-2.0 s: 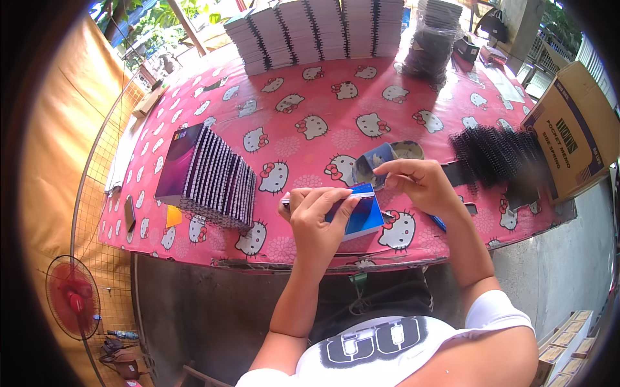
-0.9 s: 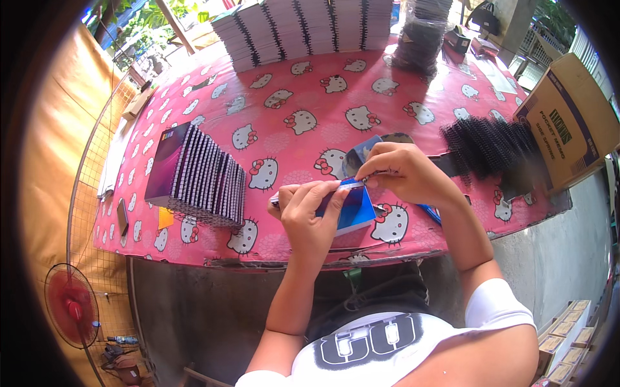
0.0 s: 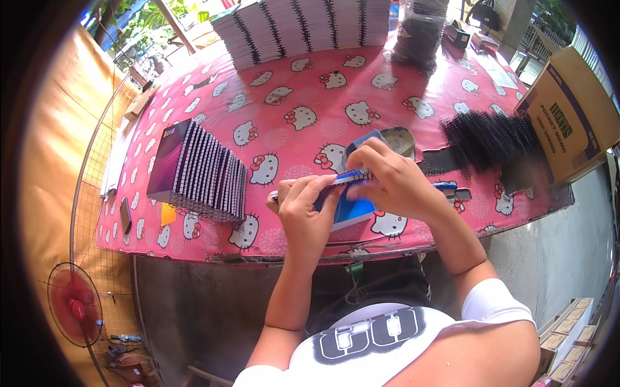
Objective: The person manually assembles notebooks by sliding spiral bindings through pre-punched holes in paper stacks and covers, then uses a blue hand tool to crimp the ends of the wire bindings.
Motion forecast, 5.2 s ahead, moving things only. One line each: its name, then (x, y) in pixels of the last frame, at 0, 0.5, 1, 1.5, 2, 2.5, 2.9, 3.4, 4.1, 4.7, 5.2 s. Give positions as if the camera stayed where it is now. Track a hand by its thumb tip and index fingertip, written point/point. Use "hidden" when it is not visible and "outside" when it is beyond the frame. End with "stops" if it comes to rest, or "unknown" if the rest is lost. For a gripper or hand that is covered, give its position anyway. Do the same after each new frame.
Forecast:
purple notebook: (325, 184) (329, 191) (344, 189) (346, 192) (342, 191) (333, 180) (336, 202) (340, 195) (159, 142) (161, 158) (161, 158)
blue slide sandal: (384, 143) (384, 143) (435, 145) (362, 144) (342, 140) (380, 151) stops
blue-handled pliers: (444, 187) (444, 187) (444, 187) (444, 187) (444, 187) (444, 187) (393, 243) (368, 243) (407, 203) (421, 203) (421, 203)
blue notebook cover: hidden hidden hidden hidden hidden hidden hidden hidden hidden (332, 204) (329, 216)
black spiral coil: (366, 175) (385, 184) (399, 182) (385, 178) (362, 177) (358, 194) (355, 208) (351, 196) hidden hidden hidden
left hand: (337, 190)/(332, 178) (344, 195)/(337, 184) (359, 186)/(345, 179) (336, 181)/(316, 165) (307, 190)/(296, 171) (329, 233)/(333, 230) (348, 236)/(336, 235) (344, 226)/(336, 217) (127, 162)/(132, 172) (249, 227)/(259, 196) (301, 239)/(284, 194)
right hand: (353, 184)/(358, 172) (371, 164)/(373, 157) (405, 156)/(396, 136) (388, 147)/(374, 131) (365, 157)/(352, 135) (417, 183)/(424, 143) (397, 257)/(393, 228) (370, 253)/(373, 224) (408, 200)/(417, 179) (368, 218)/(384, 220) (364, 223)/(376, 218)

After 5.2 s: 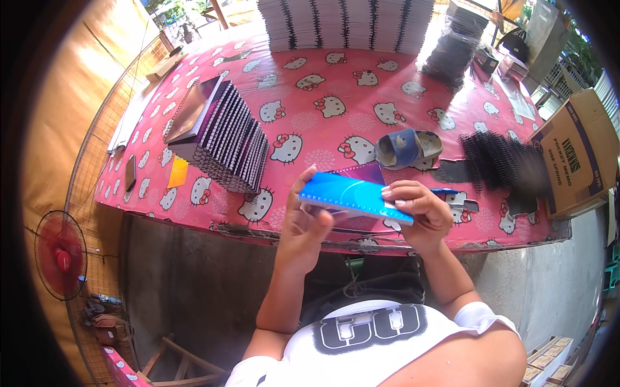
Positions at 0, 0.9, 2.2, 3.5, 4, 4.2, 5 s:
blue notebook cover: hidden (359, 192) (414, 140) (413, 145) (353, 178) (356, 179) (417, 92)
blue notebook cover: (355, 196) hidden hidden (355, 178) hidden hidden hidden
stack of punched lined pages: hidden (310, 189) (347, 190) (358, 186) (332, 164) (350, 165) hidden
left hand: (326, 213)/(311, 169) (322, 197)/(324, 184) (326, 205)/(301, 173) (320, 201)/(303, 175) (332, 190)/(303, 161) (333, 188)/(308, 159) (316, 184)/(297, 161)
right hand: (385, 210)/(399, 206) (393, 183)/(393, 173) (448, 144)/(447, 136) (442, 152)/(451, 142) (348, 228)/(348, 203) (377, 183)/(385, 150) (430, 98)/(439, 85)

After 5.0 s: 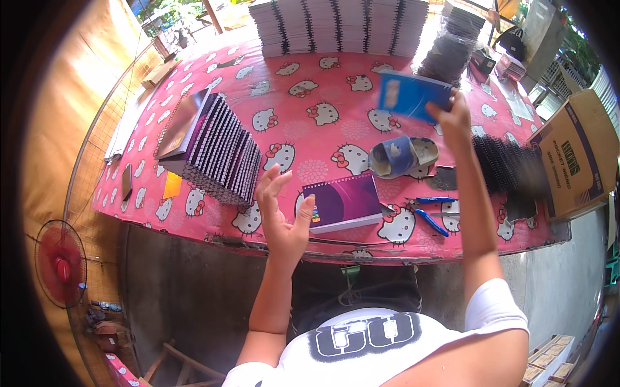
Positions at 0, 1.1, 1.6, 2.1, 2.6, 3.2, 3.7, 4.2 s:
purple notebook: (342, 201) (342, 201) (338, 185) (344, 196) (351, 193) (350, 193) stops
blue notebook cover: (415, 97) (427, 115) stops
black spiral coil: hidden hidden hidden hidden hidden (400, 194) (398, 194) (376, 195)
left hand: (309, 197)/(288, 174) (278, 209)/(271, 197) (293, 203)/(287, 187) (325, 201)/(324, 170) (361, 195)/(357, 188) (366, 196)/(360, 190) (364, 197)/(358, 184) (361, 201)/(359, 189)
right hand: (428, 103)/(437, 89) (325, 227)/(319, 220) (343, 185)/(326, 178) (362, 202)/(367, 183) (463, 154)/(471, 153) (393, 201)/(390, 185) (391, 188)/(387, 175) (378, 196)/(384, 190)

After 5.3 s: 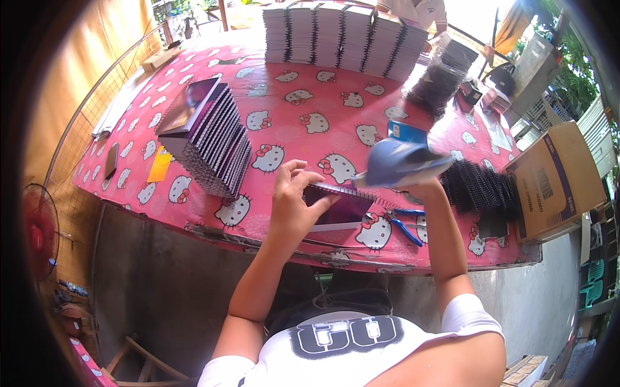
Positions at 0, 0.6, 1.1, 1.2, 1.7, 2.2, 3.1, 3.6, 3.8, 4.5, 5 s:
purple notebook: (337, 201) (336, 198) (324, 199) (323, 199) (325, 202) (188, 105) stops
blue slide sandal: (405, 164) (369, 145) (368, 165) stops
blue-handled pliers: (404, 222) (404, 222) (401, 218) (380, 237) (355, 249) (400, 220) stops
blue notebook cover: (408, 134) (408, 134) (408, 134) (408, 134) (408, 134) (408, 134) (405, 133) (409, 128) (390, 114) hidden hidden
blue notebook cover: hidden hidden hidden hidden hidden hidden hidden hidden hidden (307, 210) (333, 206)
stack of punched lined pages: hidden hidden hidden hidden hidden hidden hidden (386, 126) (350, 112) (299, 254) (295, 242)
black spiral coil: (363, 195) (338, 187) (340, 203) (338, 203) (344, 202) hidden hidden hidden hidden hidden hidden
left hand: (336, 194)/(322, 175) (308, 193)/(301, 174) (333, 224)/(329, 214) (331, 225)/(326, 216) (326, 222)/(328, 217) (312, 198)/(304, 179) (177, 228)/(189, 188) (320, 175)/(319, 161) (308, 158)/(297, 141) (285, 228)/(283, 230) (271, 239)/(273, 231)
right hand: (383, 173)/(376, 150) (390, 161)/(387, 143) (394, 233)/(399, 210) (377, 244)/(381, 218) (355, 248)/(352, 232) (327, 208)/(310, 181) (412, 129)/(425, 128) (416, 126)/(427, 120) (397, 113)/(408, 105) (364, 203)/(341, 196) (359, 207)/(362, 194)

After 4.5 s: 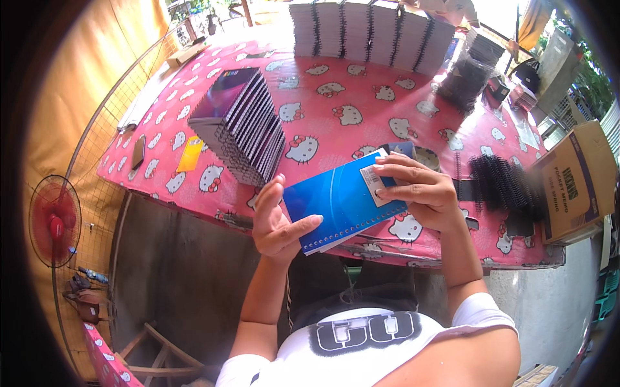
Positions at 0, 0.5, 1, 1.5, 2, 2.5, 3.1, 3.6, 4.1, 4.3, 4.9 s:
blue notebook cover: hidden hidden hidden (336, 183) (402, 148) (414, 146) (398, 130) (384, 145) (385, 121) (384, 120) (386, 138)
blue notebook cover: (344, 200) (369, 197) (407, 127) (389, 139) hidden hidden (398, 141) stops
stack of punched lined pages: (334, 244) (331, 232) (341, 209) (290, 194) (316, 183) (318, 182) (320, 199) (324, 201) (318, 195) (316, 194) (313, 190)
left hand: (320, 218)/(319, 220) (307, 228)/(310, 220) (304, 220)/(303, 215) (311, 202)/(304, 187) (296, 198)/(291, 189) (295, 204)/(289, 193) (299, 222)/(305, 213) (301, 225)/(311, 219) (289, 209)/(283, 199) (286, 208)/(280, 197) (283, 206)/(278, 195)
right hand: (400, 195)/(379, 186) (395, 199)/(399, 185) (433, 143)/(443, 122) (393, 158)/(400, 141) (419, 159)/(425, 153) (455, 157)/(441, 124) (416, 143)/(426, 125) (412, 150)/(422, 137) (422, 130)/(432, 107) (420, 132)/(429, 111) (421, 135)/(425, 118)

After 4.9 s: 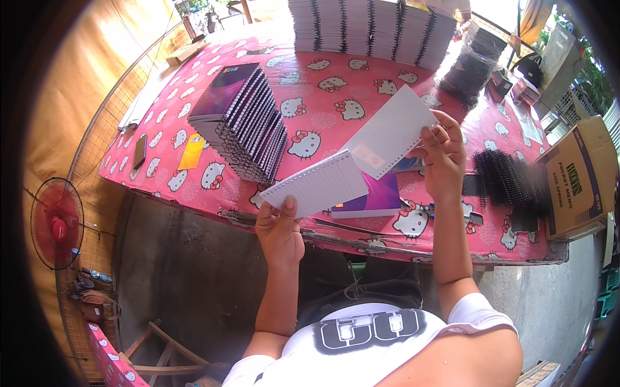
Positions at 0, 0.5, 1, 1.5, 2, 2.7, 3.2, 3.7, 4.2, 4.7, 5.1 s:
blue notebook cover: (390, 132) (391, 138) (391, 157) (328, 156) hidden hidden hidden (359, 180) (347, 187) (401, 119) (436, 121)
stack of punched lined pages: (317, 186) (315, 180) (305, 176) (356, 188) (345, 186) (357, 178) (357, 190) (350, 180) (332, 172) (333, 185) (321, 186)
left hand: (287, 202)/(282, 191) (287, 199)/(280, 189) (285, 196)/(277, 185) (348, 227)/(356, 225) (343, 184)/(337, 166) (341, 183)/(331, 170) (339, 186)/(334, 179) (367, 219)/(342, 180) (318, 196)/(321, 187) (308, 193)/(313, 185) (297, 194)/(300, 188)
right hand: (426, 129)/(429, 112) (424, 134)/(427, 116) (427, 149)/(424, 139) (372, 180)/(369, 163) (363, 192)/(356, 160) (375, 180)/(381, 165) (379, 189)/(384, 173) (365, 209)/(370, 194) (373, 184)/(385, 161) (425, 113)/(429, 109) (446, 129)/(442, 109)

